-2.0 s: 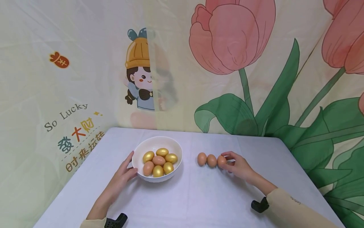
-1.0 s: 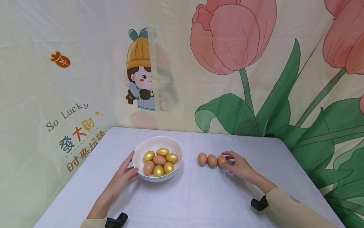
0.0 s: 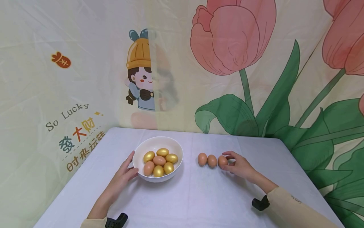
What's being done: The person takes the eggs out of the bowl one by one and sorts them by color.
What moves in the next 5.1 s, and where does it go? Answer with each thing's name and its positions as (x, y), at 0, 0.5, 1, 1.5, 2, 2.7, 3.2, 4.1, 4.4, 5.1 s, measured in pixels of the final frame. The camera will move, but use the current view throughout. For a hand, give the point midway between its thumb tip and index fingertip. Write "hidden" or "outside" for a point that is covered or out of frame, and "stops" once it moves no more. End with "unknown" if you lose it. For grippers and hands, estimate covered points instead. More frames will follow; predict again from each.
right hand: (221, 162) (222, 162) (223, 162) (225, 161) (222, 155) (189, 155) (161, 160) (144, 165) stops

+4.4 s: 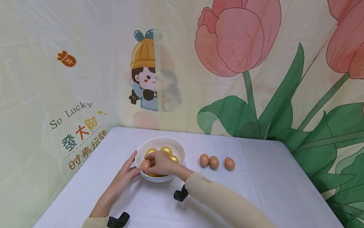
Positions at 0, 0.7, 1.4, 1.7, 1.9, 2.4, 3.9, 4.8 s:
brown egg: (146, 166) (150, 162) (188, 159) (208, 160) (222, 158) (243, 156) (234, 164) (233, 164)
right hand: (143, 166) (145, 163) (184, 161) (205, 161) (219, 159) (240, 157) (230, 165) (228, 165)

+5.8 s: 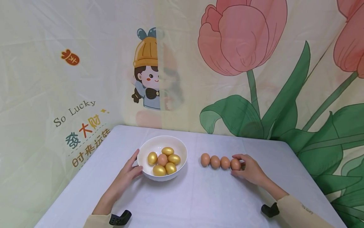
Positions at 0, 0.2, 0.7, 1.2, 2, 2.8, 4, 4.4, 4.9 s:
brown egg: (163, 160) (163, 160) (163, 160) (163, 160) (163, 160) (159, 160) (156, 159) stops
right hand: (231, 165) (232, 166) (233, 157) (211, 150) (168, 153) (156, 157) (152, 159) stops

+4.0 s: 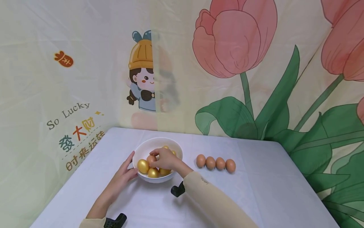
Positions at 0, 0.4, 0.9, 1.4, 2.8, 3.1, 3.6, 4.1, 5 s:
brown egg: (151, 160) (151, 159) (151, 158) (154, 157) (209, 152) (226, 154) (239, 155) (243, 158) (243, 165)
right hand: (147, 161) (147, 160) (148, 159) (150, 157) (208, 154) (225, 156) (238, 156) (243, 159) (242, 166)

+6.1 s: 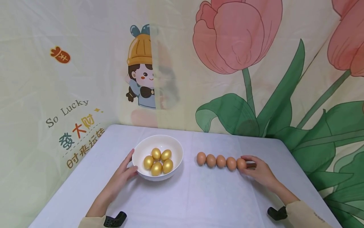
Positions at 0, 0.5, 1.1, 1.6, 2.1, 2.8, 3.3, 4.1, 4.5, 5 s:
right hand: (240, 164) (239, 164) (242, 164) (245, 153) (217, 147) (173, 150) (154, 154) (142, 162) (141, 165) (140, 162)

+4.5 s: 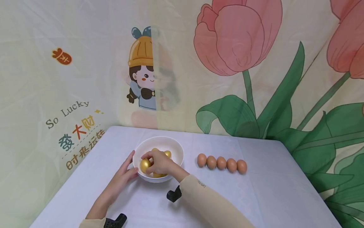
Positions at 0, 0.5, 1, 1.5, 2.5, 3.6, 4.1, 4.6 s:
golden egg: (145, 165) (144, 164) (151, 159) (178, 160) (205, 175) (204, 174) (204, 174) (198, 173)
right hand: (142, 167) (140, 164) (147, 161) (175, 161) (202, 175) stops

